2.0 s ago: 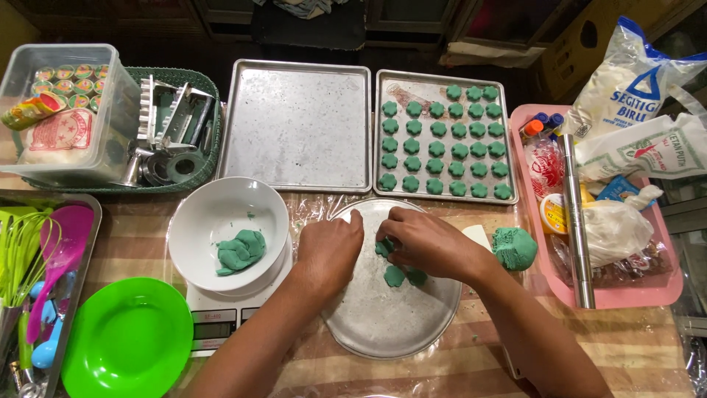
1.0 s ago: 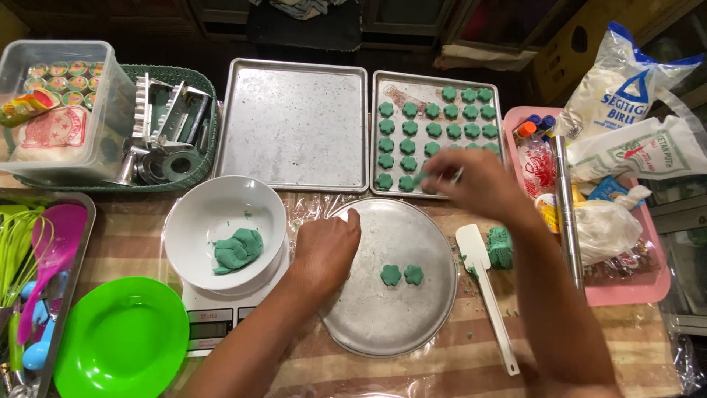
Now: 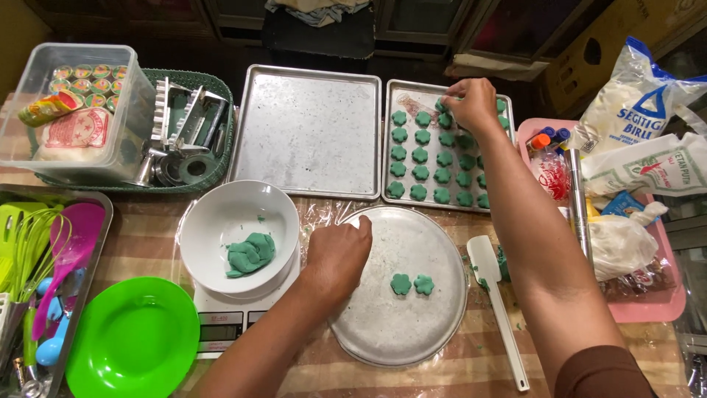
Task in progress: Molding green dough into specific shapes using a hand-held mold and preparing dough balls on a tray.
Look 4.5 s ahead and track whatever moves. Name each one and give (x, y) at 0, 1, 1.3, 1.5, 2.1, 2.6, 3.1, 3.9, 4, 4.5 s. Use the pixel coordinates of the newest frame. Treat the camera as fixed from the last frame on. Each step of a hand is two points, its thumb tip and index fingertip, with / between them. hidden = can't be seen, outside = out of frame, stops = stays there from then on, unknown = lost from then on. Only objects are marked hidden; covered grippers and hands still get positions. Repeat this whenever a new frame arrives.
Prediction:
green flower-shaped dough piece: (400, 284) (400, 284) (400, 284) (400, 284) (401, 283) (434, 127) (424, 99) stops
left hand: (346, 269)/(356, 224) (347, 270)/(358, 222) (350, 279)/(357, 224) (351, 285)/(357, 225) stops
right hand: (444, 98)/(447, 92) (404, 238)/(409, 243) (417, 233)/(436, 240) (432, 244)/(426, 232) (410, 295)/(404, 276) (434, 139)/(432, 126) (430, 98)/(425, 88) (434, 106)/(417, 93) (438, 106)/(423, 90) (423, 284)/(422, 262)

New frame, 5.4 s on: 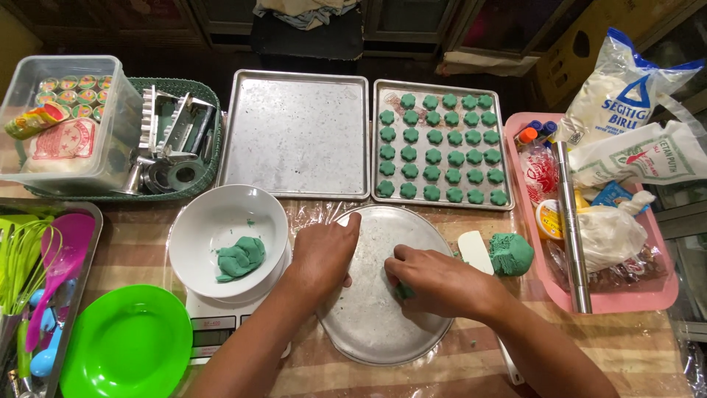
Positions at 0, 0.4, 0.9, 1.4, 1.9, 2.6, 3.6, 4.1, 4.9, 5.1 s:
green flower-shaped dough piece: (404, 290) (395, 280) (386, 268) (403, 154) (388, 97) stops
white plastic spatula: (481, 266) (481, 266) (481, 266) (481, 266) (481, 266) (486, 300) (452, 292) (505, 272) (535, 261) (520, 255)
left hand: (346, 285)/(347, 236) (345, 286)/(347, 236) (345, 286)/(347, 236) (345, 286)/(346, 236) (338, 284)/(345, 229) (338, 252)/(344, 246) (450, 273)/(438, 285) (430, 259)/(416, 268) (456, 266)/(446, 271) (461, 265)/(459, 262)
right hand: (412, 305)/(401, 285) (398, 294)/(388, 272) (388, 283)/(380, 263) (399, 169)/(399, 156) (382, 101)/(387, 85) (472, 282)/(487, 281) (444, 297)/(455, 299) (500, 277)/(507, 275) (530, 264)/(538, 264) (518, 255)/(527, 254)

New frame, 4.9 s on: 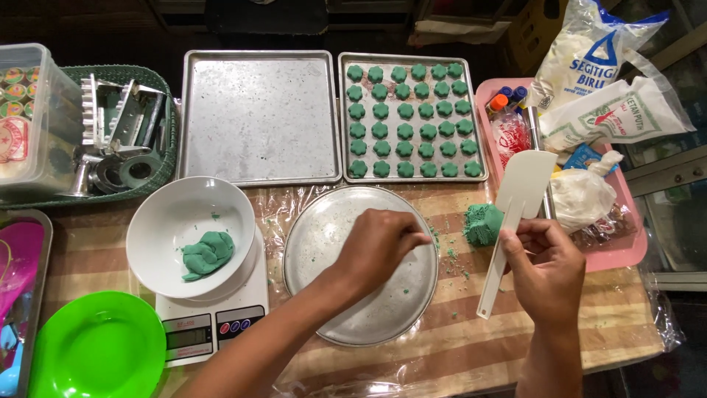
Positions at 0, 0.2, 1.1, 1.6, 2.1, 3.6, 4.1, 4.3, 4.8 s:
white plastic spatula: (507, 229) (493, 224) (497, 220) (498, 220) (503, 220) (500, 221) (441, 250) (437, 261) (435, 290)
left hand: (432, 240)/(423, 246) (439, 239)/(436, 236) (454, 259)/(452, 242) (456, 243)/(455, 249) (466, 220)/(463, 225) (471, 217)/(470, 220) (346, 279)/(330, 220) (332, 318)/(316, 232) (330, 330)/(309, 236)
right hand: (505, 232)/(513, 231) (493, 224)/(501, 222) (496, 216)/(506, 217) (496, 216)/(505, 218) (502, 217)/(510, 219) (498, 217)/(508, 219) (447, 271)/(443, 248) (439, 282)/(435, 248) (438, 297)/(425, 288)

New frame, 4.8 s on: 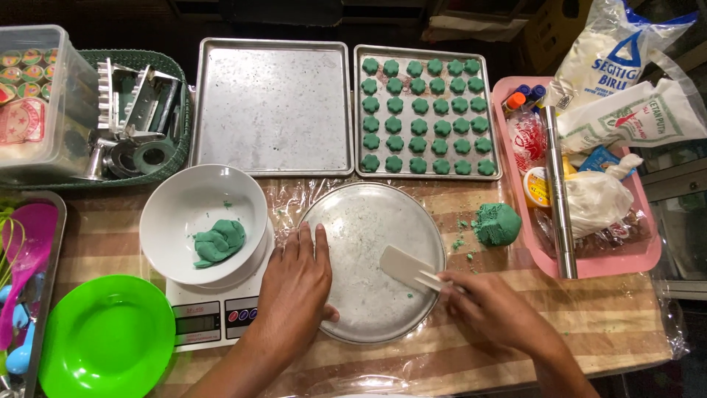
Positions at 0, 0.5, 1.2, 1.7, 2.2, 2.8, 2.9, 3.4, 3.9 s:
white plastic spatula: (444, 286) (449, 236) (459, 212) (454, 184) (437, 187) (447, 193) (435, 212) (455, 207) (445, 210)
right hand: (446, 294)/(434, 284) (435, 240)/(437, 237) (429, 213)/(441, 219) (419, 196)/(452, 201) (403, 203)/(416, 201) (415, 210)/(424, 203) (403, 230)/(419, 222) (421, 229)/(442, 222) (410, 230)/(429, 221)

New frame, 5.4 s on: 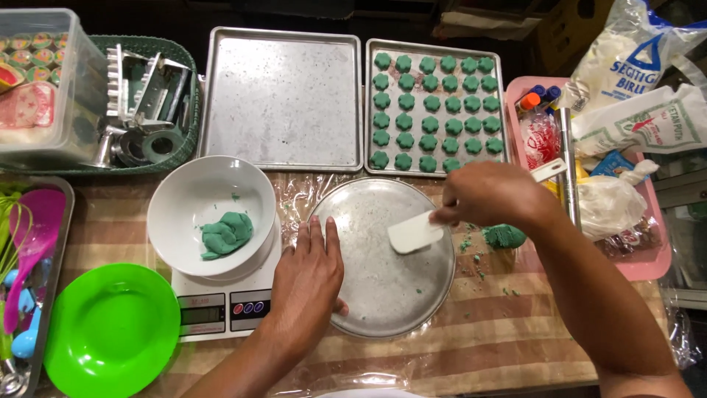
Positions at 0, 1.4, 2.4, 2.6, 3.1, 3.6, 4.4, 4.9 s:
white plastic spatula: (468, 208) (442, 195) (471, 213) (461, 254) (503, 256) (507, 266) (482, 278) (523, 271)
left hand: (343, 315)/(329, 221) (345, 322)/(325, 217) (328, 316)/(315, 214) (333, 314)/(317, 213) (341, 306)/(320, 211) (368, 256)/(353, 261) (363, 256)/(367, 242) (367, 257)/(352, 263)
right hand: (434, 220)/(454, 222) (402, 204)/(427, 206) (436, 226)/(458, 224) (428, 265)/(448, 268) (472, 252)/(490, 255) (505, 268)/(512, 232) (476, 267)/(480, 249) (520, 263)/(531, 248)

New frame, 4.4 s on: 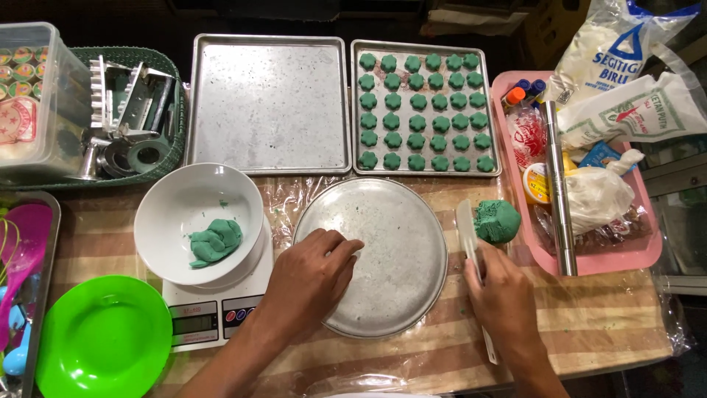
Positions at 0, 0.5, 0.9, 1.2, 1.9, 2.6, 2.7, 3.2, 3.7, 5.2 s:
white plastic spatula: (476, 274) (515, 266) (535, 277) (527, 272) (533, 254) (535, 271) (530, 270) (501, 270) (494, 253) (500, 260)
small chunk of green dough: hidden hidden hidden hidden hidden hidden hidden hidden (345, 202) (207, 240)
left hand: (354, 257)/(358, 244) (359, 258)/(344, 265) (456, 272)/(436, 259) (496, 248)/(480, 231) (477, 234)/(479, 236) (495, 221)/(488, 241) (496, 220)/(488, 243) (476, 235)/(470, 246) (365, 218)/(348, 190) (227, 210)/(223, 210)
right hand: (469, 263)/(473, 246) (512, 257)/(522, 242) (529, 252)/(539, 265) (519, 256)/(530, 258) (523, 240)/(533, 245) (525, 260)/(527, 263) (520, 262)/(522, 266) (492, 256)/(498, 263) (485, 241)/(485, 243) (494, 258)/(497, 250)

